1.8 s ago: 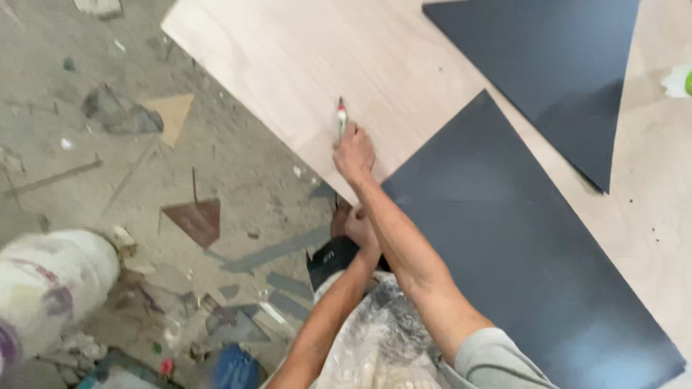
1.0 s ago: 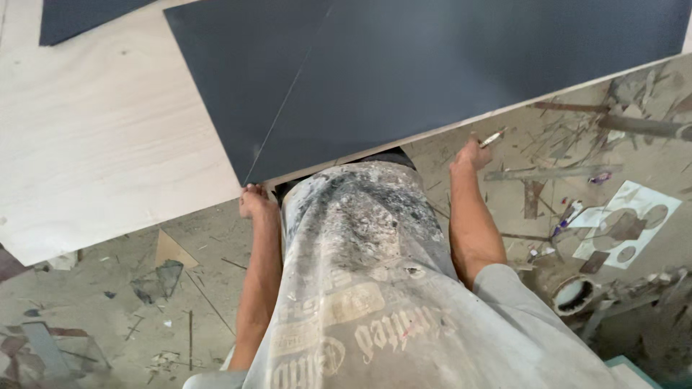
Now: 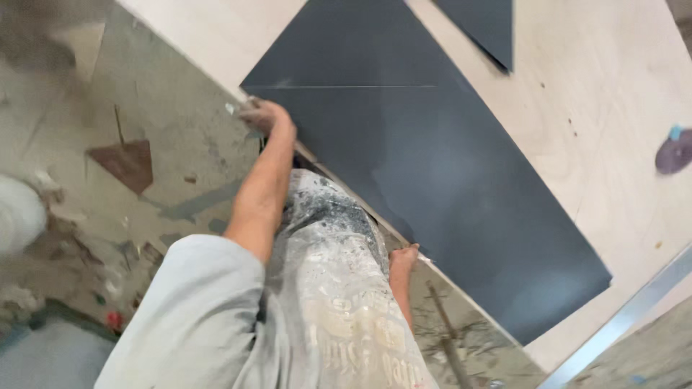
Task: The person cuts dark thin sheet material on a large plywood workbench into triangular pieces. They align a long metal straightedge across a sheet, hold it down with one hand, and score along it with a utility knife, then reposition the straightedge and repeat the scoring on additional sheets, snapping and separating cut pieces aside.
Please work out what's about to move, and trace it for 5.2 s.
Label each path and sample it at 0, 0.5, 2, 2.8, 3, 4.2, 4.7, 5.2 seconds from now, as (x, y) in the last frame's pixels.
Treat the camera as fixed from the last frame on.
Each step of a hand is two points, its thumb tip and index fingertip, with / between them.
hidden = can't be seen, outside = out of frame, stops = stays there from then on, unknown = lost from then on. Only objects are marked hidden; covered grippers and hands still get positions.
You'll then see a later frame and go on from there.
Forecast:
red and white utility knife: (423, 258) (455, 246) (324, 99) (461, 129) (455, 136) (434, 109) (444, 99) (436, 106)
dark triangular sheet piece: (373, 146) (374, 141) (359, 132) (364, 144) (363, 148) (370, 151) (374, 156) (371, 157)
left hand: (244, 91)/(231, 107) (268, 106)/(257, 119) (292, 110)/(277, 123) (278, 137)/(263, 150) (272, 139)/(260, 151) (414, 136)/(416, 116) (425, 135)/(424, 117) (425, 132)/(424, 116)
right hand: (417, 246)/(410, 248) (443, 232)/(439, 237) (326, 105)/(342, 95) (447, 125)/(453, 133) (442, 130)/(447, 139) (422, 113)/(437, 118) (447, 103)/(461, 100) (439, 109)/(457, 104)

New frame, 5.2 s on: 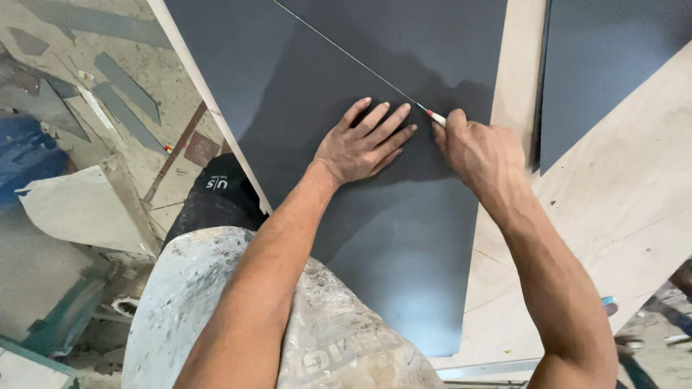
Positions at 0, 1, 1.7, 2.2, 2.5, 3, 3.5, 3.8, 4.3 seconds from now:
red and white utility knife: (438, 119) (359, 209) (362, 366) (326, 270) (281, 317) (321, 370) (315, 358) (309, 349) (293, 281)
long metal straightedge: (492, 371) (492, 371) (492, 371) (492, 371) (492, 371) outside (422, 373) (402, 382) (397, 327)
dark triangular sheet piece: (303, 140) (307, 118) (399, 298) (409, 301) stops
left hand: (401, 145)/(413, 124) (382, 135)/(399, 118) (226, 144)/(240, 134) (260, 81)/(279, 67) (303, 138)/(318, 126) (286, 210)/(289, 195) (273, 256)/(280, 239) (281, 337)/(292, 319) (211, 276)/(235, 250)
right hand: (438, 126)/(463, 137) (360, 195)/(373, 190) (368, 344)/(373, 339) (342, 271)/(335, 264) (294, 317)/(286, 311) (328, 369)/(330, 373) (321, 336)/(318, 326) (310, 343)/(312, 332) (318, 282)/(309, 275)

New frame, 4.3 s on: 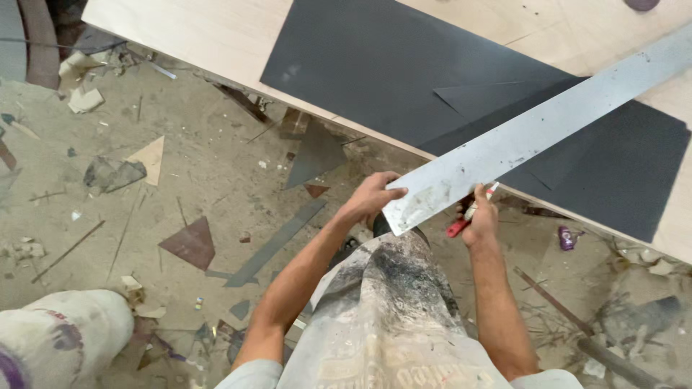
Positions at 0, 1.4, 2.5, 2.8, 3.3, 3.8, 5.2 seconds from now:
red and white utility knife: (472, 210) (354, 102) (431, 115) (362, 126) (332, 93) (352, 103) (256, 186)
long metal straightedge: (546, 124) (330, 55) (393, 118) (351, 79) (308, 62) (285, 70) (281, 55)
left hand: (406, 193)/(404, 183) (209, 149)/(231, 120) (192, 164)/(210, 152) (188, 179)/(199, 160) (171, 180)/(184, 144) (204, 148)/(212, 113) (268, 122)/(267, 92)
right hand: (482, 186)/(474, 193) (369, 81)/(372, 83) (427, 102)/(430, 105) (357, 114)/(350, 130) (327, 78)/(324, 97) (344, 94)/(342, 102) (263, 175)/(261, 175)

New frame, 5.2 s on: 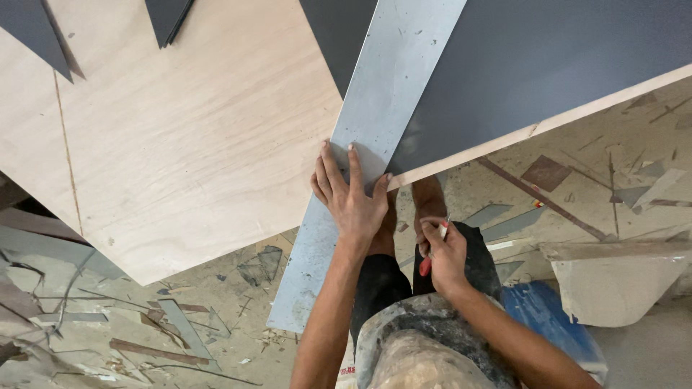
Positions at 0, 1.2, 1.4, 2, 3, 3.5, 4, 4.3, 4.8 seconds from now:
red and white utility knife: (436, 243) (433, 14) (436, 19) (432, 26) (427, 27) (433, 20) (489, 170) (397, 282) (398, 261)
long metal straightedge: (373, 119) (394, 42) (393, 49) (389, 55) (388, 55) (388, 52) (368, 110) (367, 120) (353, 139)
left hand: (387, 177)/(353, 148) (368, 187)/(337, 164) (367, 189)/(336, 165) (366, 192)/(334, 167) (365, 192)/(334, 168) (366, 189)/(335, 164) (372, 182)/(341, 153) (371, 175)/(344, 147) (368, 175)/(342, 148)
right hand: (427, 224)/(422, 223) (433, 78)/outside (431, 79)/outside (427, 84)/(373, 1) (424, 85)/(369, 2) (431, 75)/outside (469, 145)/(475, 135) (393, 257)/(395, 251) (396, 244)/(396, 238)

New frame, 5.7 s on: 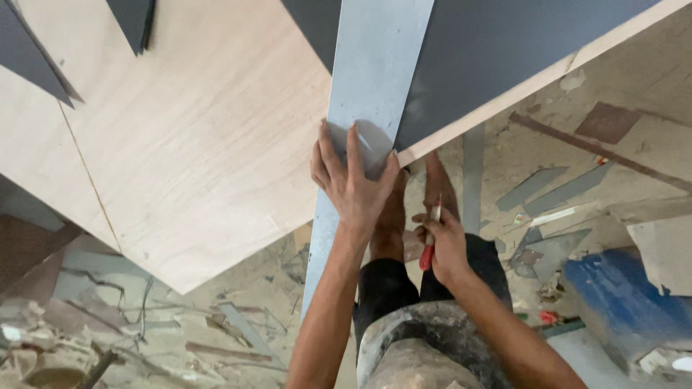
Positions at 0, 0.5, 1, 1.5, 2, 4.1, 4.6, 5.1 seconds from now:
red and white utility knife: (431, 234) (478, 139) outside outside outside (408, 200) (479, 13) (431, 126)
long metal straightedge: (370, 81) outside outside outside outside (399, 133) (396, 76) (402, 111)
left hand: (388, 156)/(352, 128) outside outside outside outside (417, 27)/(417, 10) (408, 14)/outside (415, 28)/outside
right hand: (428, 222)/(426, 207) (485, 118)/(472, 102) outside outside outside (402, 205)/(415, 212) outside unknown

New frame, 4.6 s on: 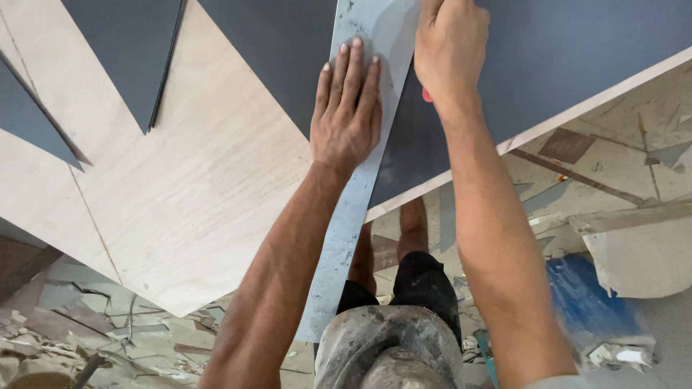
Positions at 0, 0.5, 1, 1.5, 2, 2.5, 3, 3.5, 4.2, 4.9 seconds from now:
red and white utility knife: (428, 93) (395, 172) (373, 225) (401, 208) (409, 136) outside outside (438, 79) (407, 95) (408, 165)
long metal straightedge: (362, 140) (368, 168) (356, 157) (345, 147) (342, 90) outside outside (411, 10) (357, 117) (375, 191)

